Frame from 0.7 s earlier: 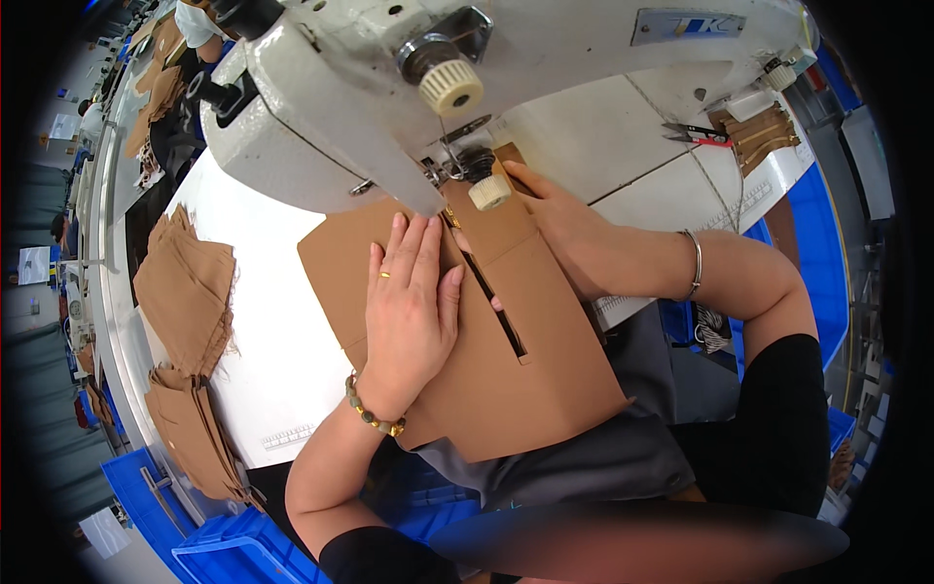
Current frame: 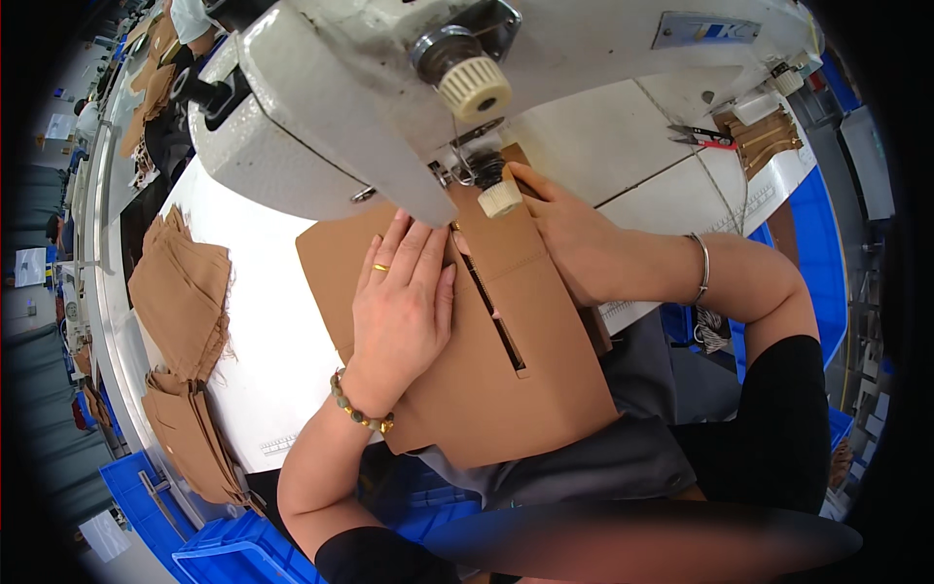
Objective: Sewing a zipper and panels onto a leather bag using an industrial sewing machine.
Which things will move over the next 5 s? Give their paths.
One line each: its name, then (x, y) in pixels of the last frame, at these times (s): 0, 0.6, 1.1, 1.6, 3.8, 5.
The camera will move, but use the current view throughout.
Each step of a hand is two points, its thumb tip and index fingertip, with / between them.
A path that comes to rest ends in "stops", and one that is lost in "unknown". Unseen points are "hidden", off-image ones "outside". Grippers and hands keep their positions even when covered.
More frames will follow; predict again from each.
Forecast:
left hand: (443, 266)/(441, 220) (444, 257)/(444, 219) (454, 259)/(444, 216) (455, 264)/(441, 215) (482, 280)/(440, 215) (482, 275)/(440, 213)
right hand: (517, 280)/(480, 238) (515, 276)/(479, 236) (486, 226)/(484, 196) (481, 249)/(467, 202) unknown

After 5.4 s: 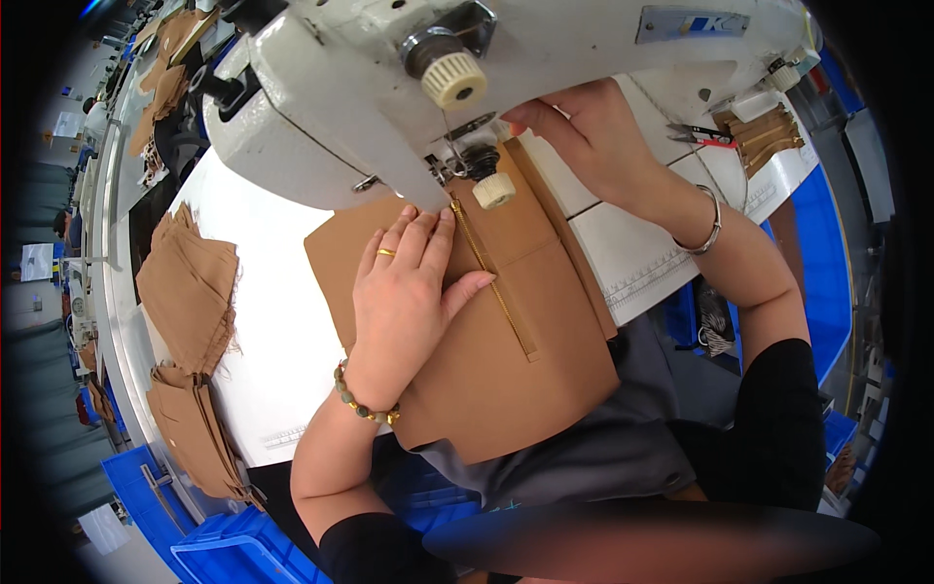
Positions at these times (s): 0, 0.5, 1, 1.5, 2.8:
brown leather bag panel with gold zipper: (470, 310) (471, 308) (471, 310) (465, 299) (463, 281)
left hand: (484, 276)/(444, 215) (483, 289)/(473, 238) (485, 289)/(472, 240) (481, 274)/(466, 222) (533, 380)/(518, 324)
right hand: (504, 108)/(492, 109) (470, 215)/(479, 205) (490, 225)/(477, 216) (477, 212)/(454, 199) (583, 276)/(592, 258)

